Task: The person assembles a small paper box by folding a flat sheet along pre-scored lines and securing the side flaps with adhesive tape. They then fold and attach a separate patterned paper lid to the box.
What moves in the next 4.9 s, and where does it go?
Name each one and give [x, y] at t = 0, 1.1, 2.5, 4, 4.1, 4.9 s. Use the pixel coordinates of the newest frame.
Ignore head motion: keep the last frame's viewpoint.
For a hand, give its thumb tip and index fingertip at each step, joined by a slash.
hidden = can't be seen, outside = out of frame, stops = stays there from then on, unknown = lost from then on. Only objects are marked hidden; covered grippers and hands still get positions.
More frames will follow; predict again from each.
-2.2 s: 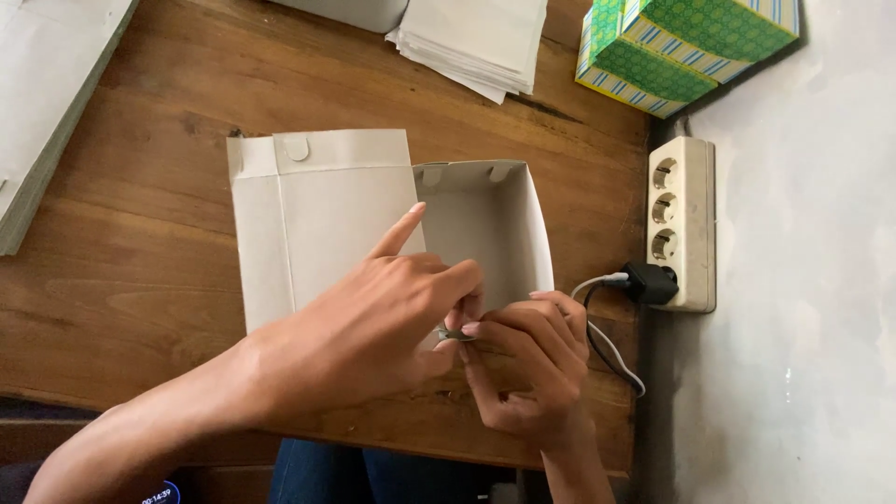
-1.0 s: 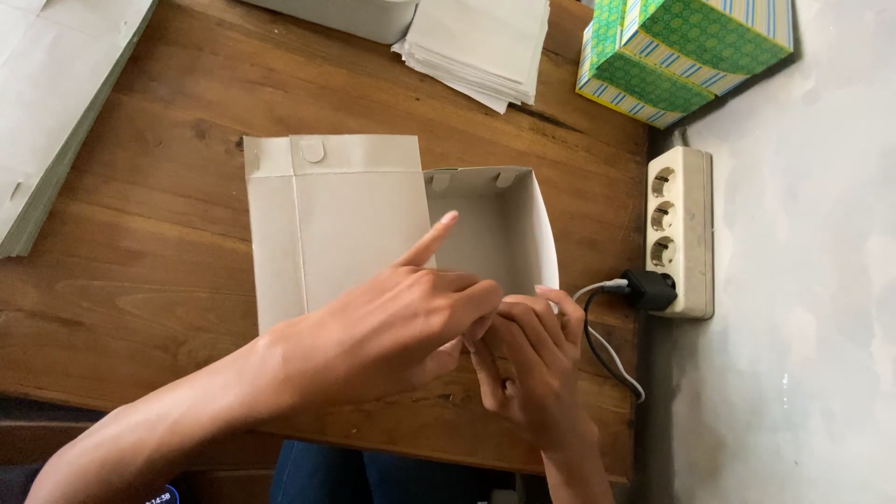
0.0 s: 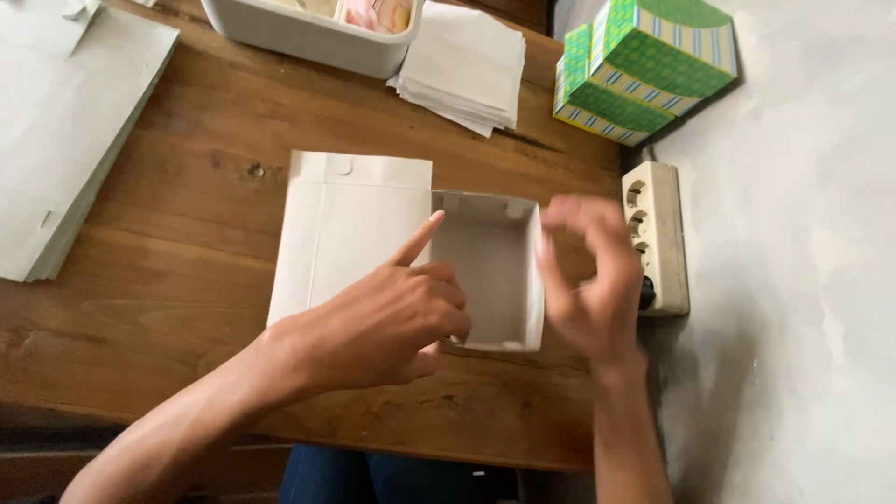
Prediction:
green patterned paper box with hinged lid: [417, 252] [445, 239] [427, 262] [396, 220] [397, 220] [384, 209]
left hand: [421, 344]/[433, 353] [397, 170]/[364, 125] [503, 334]/[548, 296] [473, 269]/[482, 271] [473, 271]/[480, 272] [480, 265]/[461, 271]
right hand: [544, 238]/[541, 224] [553, 215]/[536, 195] [520, 293]/[537, 260] [520, 265]/[519, 247] stops

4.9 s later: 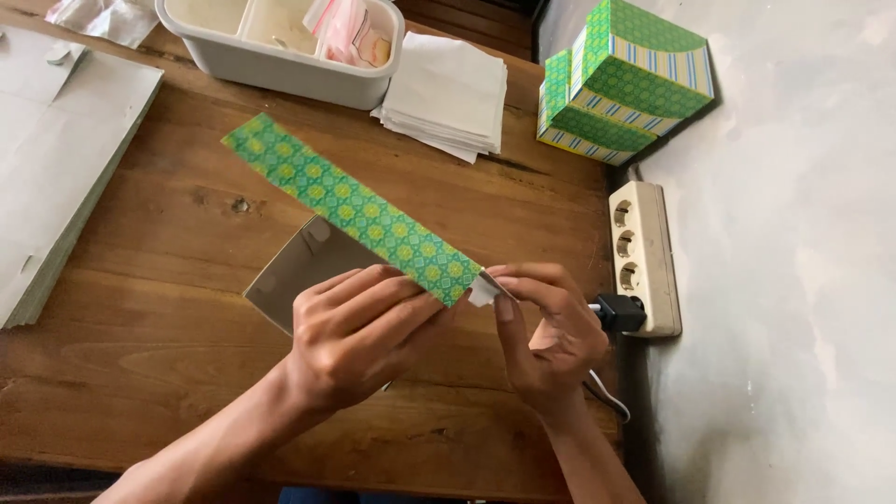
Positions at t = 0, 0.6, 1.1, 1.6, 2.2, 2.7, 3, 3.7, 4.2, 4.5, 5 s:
green patterned paper box with hinged lid: [357, 245] [367, 250] [365, 249] [368, 244] [367, 241] [366, 243] [371, 240] [425, 273] [476, 264] [486, 263] [484, 250]
left hand: [455, 300]/[436, 306] [469, 307]/[460, 302] [471, 311]/[461, 303] [469, 305]/[458, 304] [467, 301]/[465, 297] [477, 321]/[462, 294] [458, 298]/[448, 309] [363, 235]/[332, 215] [434, 304]/[420, 289] [459, 329]/[448, 309] [443, 313]/[438, 310]
right hand: [501, 294]/[498, 283] [500, 300]/[501, 290] [499, 299]/[500, 292] [495, 302]/[502, 301] [488, 305]/[494, 301] [475, 324]/[513, 293] [453, 321]/[500, 303] [536, 265]/[562, 246] [497, 396]/[477, 339] [534, 347]/[515, 334] [508, 312]/[520, 318]

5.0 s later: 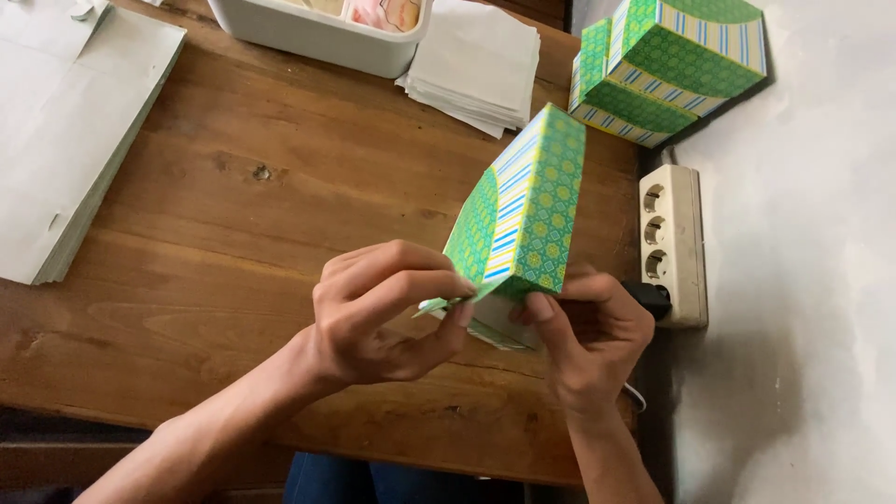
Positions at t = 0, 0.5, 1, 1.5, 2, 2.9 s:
green patterned paper box with hinged lid: [514, 231] [523, 235] [519, 234] [528, 242] [537, 250] [478, 257]
left hand: [470, 294]/[465, 290] [482, 301]/[483, 297] [480, 300]/[483, 297] [481, 298]/[485, 293] [484, 293]/[491, 288] [402, 189]/[403, 191]
right hand: [534, 296]/[545, 303] [521, 303]/[528, 306] [515, 305]/[525, 300] [510, 304]/[522, 303] [519, 299]/[517, 291] [582, 295]/[605, 270]

